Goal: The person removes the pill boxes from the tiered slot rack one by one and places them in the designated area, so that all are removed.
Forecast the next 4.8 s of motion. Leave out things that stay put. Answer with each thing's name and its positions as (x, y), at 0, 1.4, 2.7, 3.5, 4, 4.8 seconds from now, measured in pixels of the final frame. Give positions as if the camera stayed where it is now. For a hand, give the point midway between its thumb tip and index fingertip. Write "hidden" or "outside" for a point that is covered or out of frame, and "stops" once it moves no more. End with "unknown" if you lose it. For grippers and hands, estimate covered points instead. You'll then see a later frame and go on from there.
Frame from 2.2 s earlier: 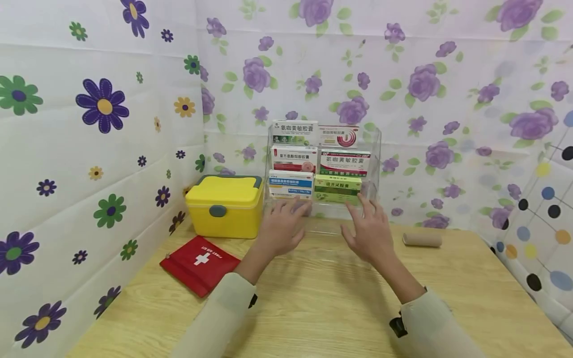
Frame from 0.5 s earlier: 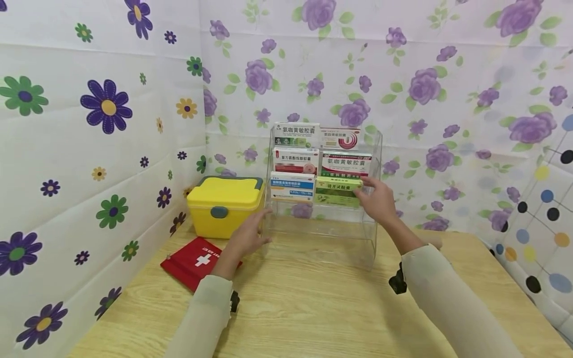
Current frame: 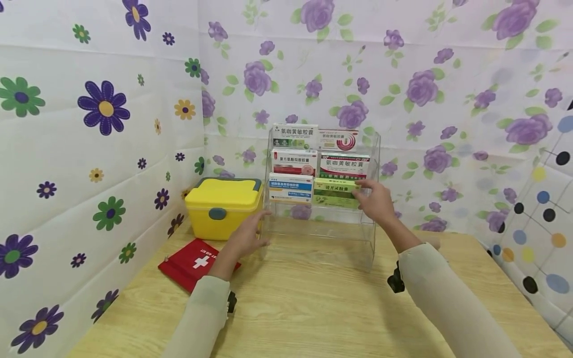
green pill box: (337, 193) (339, 191) (346, 175) (344, 187) (338, 198) (323, 226)
right hand: (349, 186) (352, 183) (362, 171) (360, 181) (355, 191) (340, 218)

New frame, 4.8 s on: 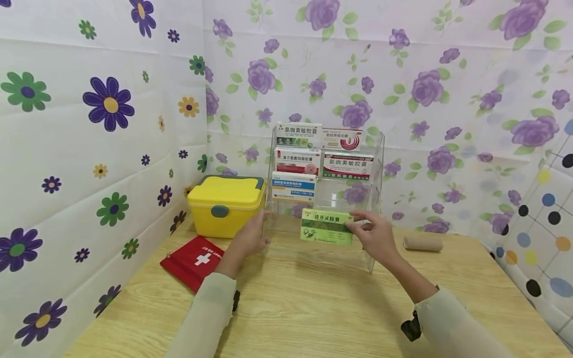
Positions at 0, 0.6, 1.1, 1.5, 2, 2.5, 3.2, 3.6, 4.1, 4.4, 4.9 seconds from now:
green pill box: (326, 226) (321, 244) (314, 260) (311, 269) (309, 270) (303, 273) (300, 274) (294, 273) (287, 272) stops
right hand: (343, 218) (337, 232) (329, 246) (325, 254) (325, 257) (322, 262) (318, 267) (313, 267) (306, 266) (303, 266) (307, 252)

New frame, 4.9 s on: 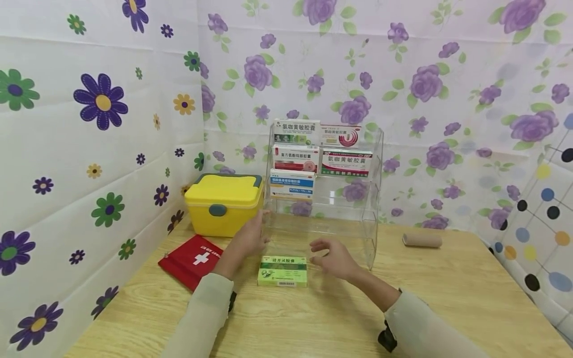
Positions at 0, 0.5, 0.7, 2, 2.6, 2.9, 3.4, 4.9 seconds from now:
blue and white pill box: (292, 184) (292, 184) (292, 184) (292, 184) (292, 184) (292, 184) (293, 185) (314, 180)
right hand: (306, 250) (311, 223) (312, 215) (312, 181) (306, 179) (305, 179) (306, 181) (328, 173)

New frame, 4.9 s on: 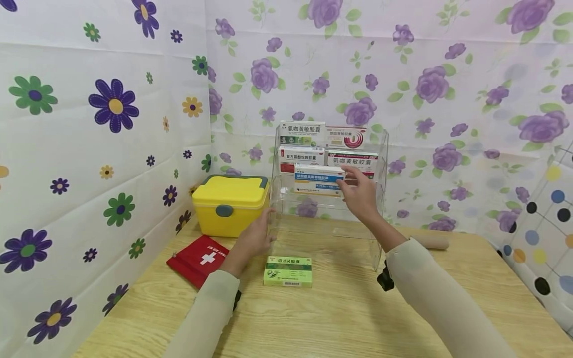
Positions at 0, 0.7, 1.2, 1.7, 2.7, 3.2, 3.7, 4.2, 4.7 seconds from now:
blue and white pill box: (320, 181) (323, 196) (324, 212) (327, 229) (340, 263) (339, 273) stops
right hand: (333, 174) (338, 189) (340, 204) (345, 220) (352, 251) (354, 257) stops

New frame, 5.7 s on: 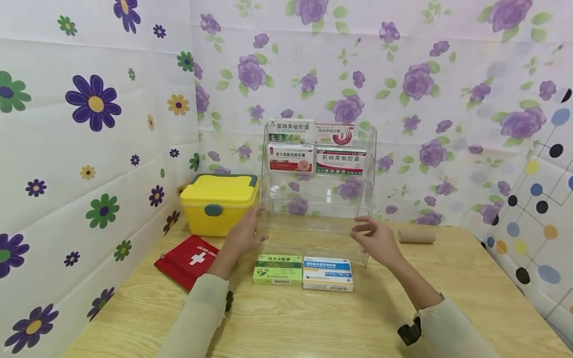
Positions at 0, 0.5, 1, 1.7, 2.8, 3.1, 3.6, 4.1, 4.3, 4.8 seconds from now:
white pill box with red and green stripes: (341, 161) (341, 161) (341, 161) (341, 161) (339, 162) (340, 162) (340, 162) (341, 159) (340, 155) (342, 146)
right hand: (346, 225) (348, 199) (350, 175) (351, 159) (351, 157) (352, 157) (354, 156) (355, 152) (355, 149) (359, 143)

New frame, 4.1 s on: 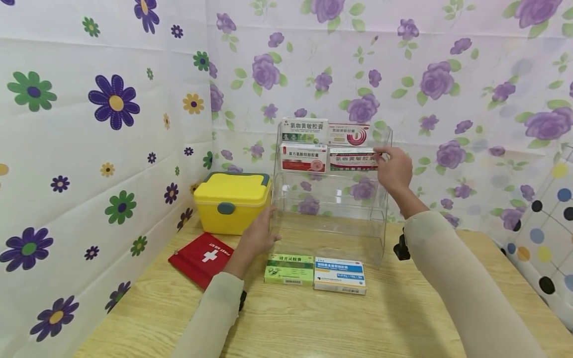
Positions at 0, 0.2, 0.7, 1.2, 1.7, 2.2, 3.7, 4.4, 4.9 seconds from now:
white pill box with red and green stripes: (355, 159) (354, 155) (357, 146) (358, 149) (355, 162) (345, 190) (314, 276) (302, 295) (296, 299)
right hand: (370, 153) (370, 149) (374, 143) (379, 147) (376, 162) (366, 185) (332, 260) (321, 281) (316, 280)

